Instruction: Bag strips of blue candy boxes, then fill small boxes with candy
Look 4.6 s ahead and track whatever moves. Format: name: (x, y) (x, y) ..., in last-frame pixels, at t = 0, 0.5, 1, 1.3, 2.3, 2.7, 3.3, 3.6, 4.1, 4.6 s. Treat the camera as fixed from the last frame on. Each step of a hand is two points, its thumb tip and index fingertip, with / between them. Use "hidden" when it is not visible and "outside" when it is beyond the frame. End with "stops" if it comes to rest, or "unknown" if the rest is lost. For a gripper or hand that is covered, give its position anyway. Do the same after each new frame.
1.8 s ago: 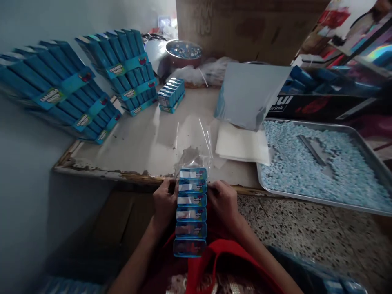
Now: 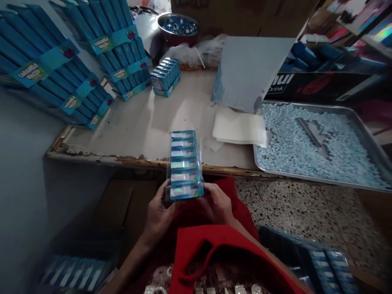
strip of blue candy boxes: (185, 165) (188, 156) (187, 153) (186, 155) (171, 153) (108, 118) (113, 119) stops
strip of blue candy boxes: (165, 77) (165, 77) (165, 77) (165, 77) (165, 77) (165, 77) (165, 77) (165, 77) (164, 93) (174, 157)
clear plastic bag: (185, 159) (188, 154) (187, 153) (186, 155) (171, 153) (109, 118) (115, 120) stops
clear plastic bag: hidden hidden hidden hidden hidden hidden hidden hidden (209, 130) (227, 102)
left hand: (184, 198)/(175, 183) (180, 186)/(182, 182) (180, 184)/(180, 179) (170, 188)/(167, 183) (158, 151)/(163, 134) unknown
right hand: (201, 199)/(200, 186) (201, 188)/(197, 182) (202, 187)/(199, 186) (206, 183)/(204, 183) (177, 145)/(181, 133) (107, 114)/(119, 107) (209, 146)/(207, 136) (212, 140)/(209, 143) (214, 122)/(217, 135) (232, 103)/(230, 107)

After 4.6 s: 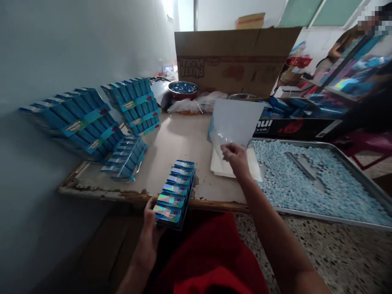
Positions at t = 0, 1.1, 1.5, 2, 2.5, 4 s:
strip of blue candy boxes: (176, 193) (177, 210) (177, 210) (175, 205) (173, 203) (177, 214)
clear plastic bag: (220, 145) (174, 168) (183, 169) (176, 160) (173, 156) (180, 160)
left hand: (171, 209)/(161, 194) (169, 170)/(170, 162) (172, 175)/(170, 179) (164, 176)/(165, 176) (159, 183)/(160, 180) unknown
right hand: (224, 147)/(223, 149) (178, 170)/(178, 172) (192, 176)/(195, 179) (189, 174)/(189, 177) (187, 183)/(185, 180) (196, 196)/(197, 202)

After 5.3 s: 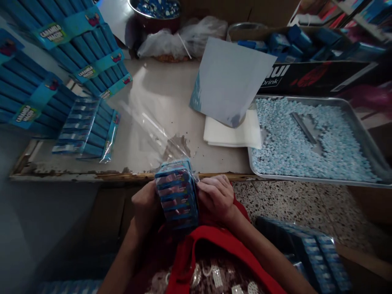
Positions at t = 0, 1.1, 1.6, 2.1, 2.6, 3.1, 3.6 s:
strip of blue candy boxes: (177, 194) (172, 194) (181, 200) (183, 198) (184, 199) (186, 153) (186, 155)
clear plastic bag: (156, 137) (148, 143) (169, 159) (182, 179) (184, 184) (185, 149) (186, 154)
right hand: (198, 189)/(195, 187) (194, 178)/(195, 181) (200, 194)/(203, 199) (207, 227)/(203, 209) (201, 230)/(194, 203) (199, 194)/(203, 166) (196, 187)/(194, 180)

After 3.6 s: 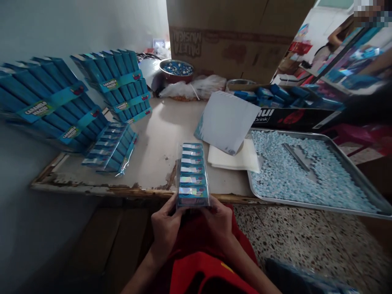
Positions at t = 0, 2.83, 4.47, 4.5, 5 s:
strip of blue candy boxes: (193, 174) (181, 118) stops
strip of blue candy boxes: (109, 70) (112, 71) (162, 183) (168, 186) (170, 198)
clear plastic bag: (193, 173) (181, 118) stops
clear plastic bag: hidden hidden (231, 178) (228, 176) (195, 136)
left hand: (186, 203)/(181, 191) (115, 88)/(87, 75) (172, 205)/(132, 192) (175, 207)/(134, 193) (161, 222)/(162, 203)
right hand: (201, 205)/(199, 197) (217, 169)/(211, 161) (233, 146)/(243, 157) (228, 145)/(238, 156) (172, 150)/(179, 149)

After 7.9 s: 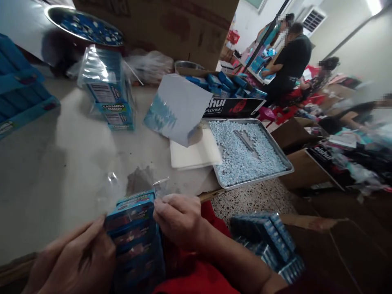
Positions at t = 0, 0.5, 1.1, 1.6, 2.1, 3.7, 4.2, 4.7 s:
strip of blue candy boxes: (136, 243) (138, 246) (140, 245) (145, 254) (140, 259) (120, 200) (78, 30) (81, 38)
clear plastic bag: (132, 181) (129, 175) (127, 167) (136, 208) (139, 241) (120, 200) (81, 33) (81, 35)
right hand: (158, 206)/(156, 214) (160, 213)/(157, 214) (159, 209)/(158, 216) (174, 245)/(180, 254) outside/(168, 253) unknown

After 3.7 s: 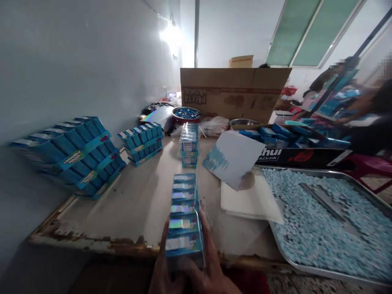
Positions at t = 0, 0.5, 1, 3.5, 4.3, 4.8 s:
strip of blue candy boxes: (184, 219) (190, 121) stops
strip of blue candy boxes: (141, 136) (141, 136) (141, 136) hidden (176, 293) (170, 279)
clear plastic bag: (184, 219) (190, 121) stops
clear plastic bag: hidden hidden (234, 235) (190, 223) (206, 208) (181, 189)
left hand: (187, 267)/(170, 231) (191, 124)/(189, 118) (187, 187)/(186, 179) unknown

